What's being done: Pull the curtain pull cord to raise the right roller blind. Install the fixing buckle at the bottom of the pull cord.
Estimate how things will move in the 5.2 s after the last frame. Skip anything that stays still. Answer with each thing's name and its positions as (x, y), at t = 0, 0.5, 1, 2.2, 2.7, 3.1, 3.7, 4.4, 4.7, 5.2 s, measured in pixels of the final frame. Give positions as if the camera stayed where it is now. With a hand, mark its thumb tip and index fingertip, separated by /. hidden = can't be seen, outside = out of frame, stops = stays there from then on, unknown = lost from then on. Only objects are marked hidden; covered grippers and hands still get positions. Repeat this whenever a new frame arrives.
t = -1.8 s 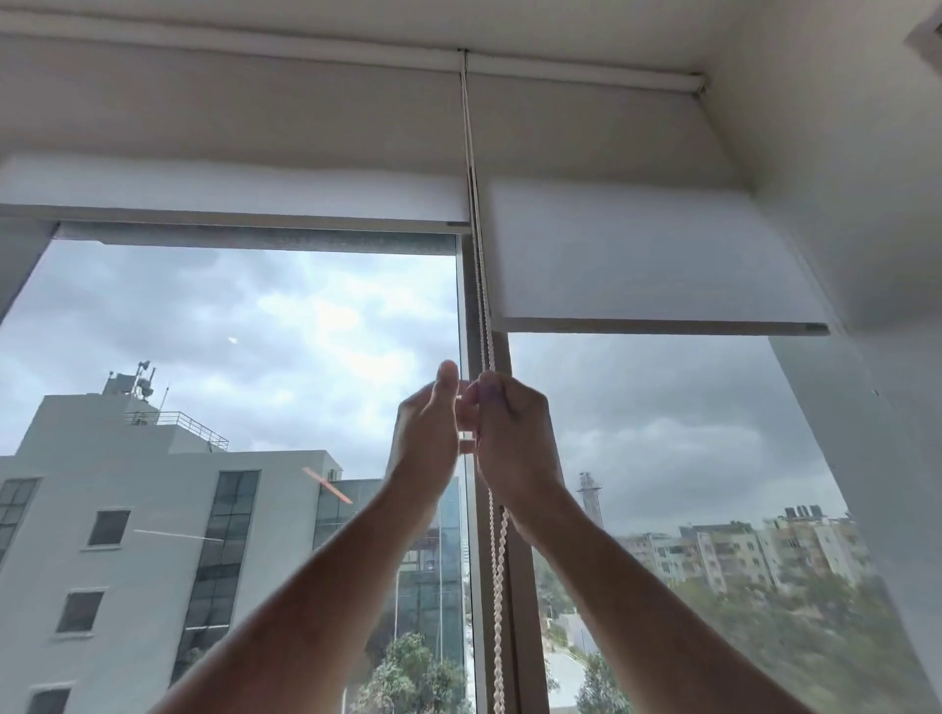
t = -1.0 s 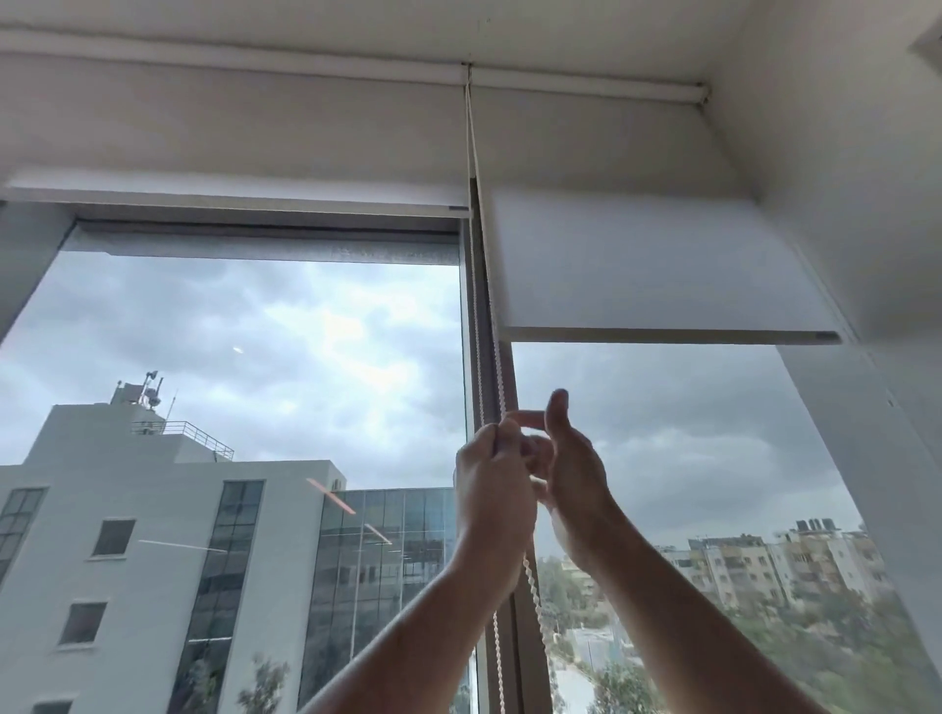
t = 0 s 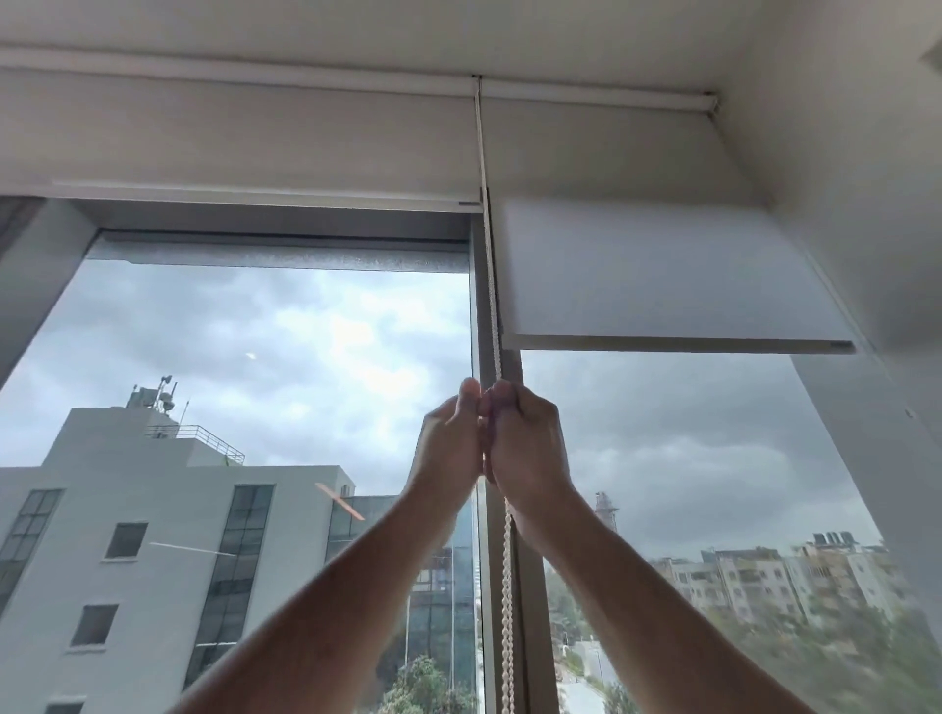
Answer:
white beaded pull cord: (502, 442) (517, 431) (510, 482) outside outside outside outside outside outside outside
wide white roller blind: (243, 141) (253, 136) (270, 165) hidden hidden hidden hidden hidden hidden hidden
left hand: (472, 377)/(505, 418) (510, 392)/(531, 407) (502, 433)/(523, 448) outside outside outside outside outside outside outside
right hand: (495, 405)/(468, 425) (519, 427)/(496, 483) (507, 485)/(480, 513) outside outside outside outside outside outside outside

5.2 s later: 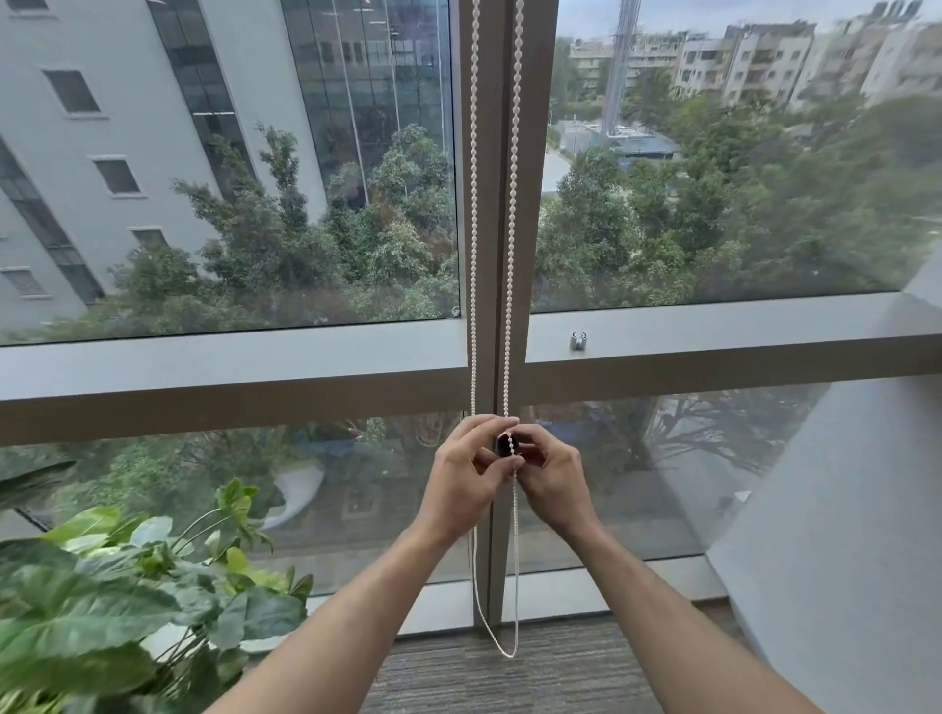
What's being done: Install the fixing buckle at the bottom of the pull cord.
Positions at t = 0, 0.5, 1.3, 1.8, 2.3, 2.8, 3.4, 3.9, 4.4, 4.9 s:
white beaded pull cord: (506, 375) (507, 381) (511, 370) (515, 361) (513, 357) (508, 365) (506, 362) (500, 360) (502, 360) (509, 359)
black cord weight: (506, 445) (508, 447) (517, 428) (520, 429) (517, 427) (516, 420) (513, 423) (507, 420) (510, 426) (513, 431)
small clear fixing buckle: (578, 342) (578, 342) (578, 342) (578, 342) (576, 349) (543, 395) (533, 409) (514, 412) stops
left hand: (519, 458)/(518, 420) (524, 462)/(519, 417) (533, 446)/(530, 407) (533, 447)/(531, 409) (532, 446)/(528, 410) (532, 439)/(525, 403) (529, 439)/(523, 402) (528, 435)/(526, 397) (526, 433)/(528, 405) (527, 436)/(531, 409)
right hand: (510, 458)/(505, 436) (502, 460)/(510, 436) (551, 420)/(552, 399) (570, 342)/(598, 328) (564, 352)/(579, 352) (536, 410)/(541, 398) (536, 417)/(527, 386) (525, 409)/(508, 394) stops

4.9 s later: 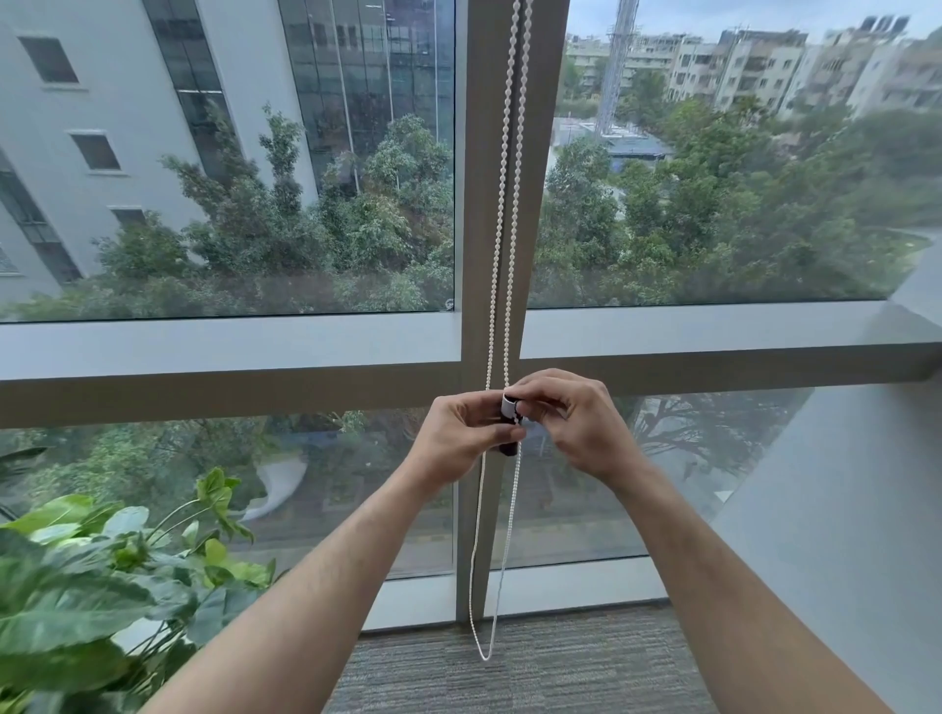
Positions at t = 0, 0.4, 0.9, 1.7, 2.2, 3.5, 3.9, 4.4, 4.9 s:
white beaded pull cord: (506, 353) (510, 353) (514, 354) (521, 374) (502, 411) (497, 549) (498, 577) (490, 581) (480, 582)
black cord weight: (509, 427) (510, 432) (512, 433) (514, 454) (514, 516) (515, 646) (509, 666) (496, 676) (458, 674)
small clear fixing buckle: (509, 408) (508, 411) (511, 416) (516, 444) (507, 513) (505, 647) (500, 667) (488, 672) (458, 667)
left hand: (522, 432)/(527, 405) (520, 433)/(526, 401) (524, 436)/(532, 404) (520, 472)/(526, 437) (507, 479)/(492, 461) (501, 578)/(502, 570) (503, 607)/(502, 600) (494, 619)/(496, 612) (480, 624)/(480, 617)
right hand: (523, 402)/(509, 392) (530, 403)/(510, 393) (527, 413)/(508, 398) (504, 452)/(504, 425) (495, 523)/(508, 484) (492, 655)/(507, 632) (486, 671)/(501, 653) (477, 674)/(484, 669) (462, 673)/(467, 668)

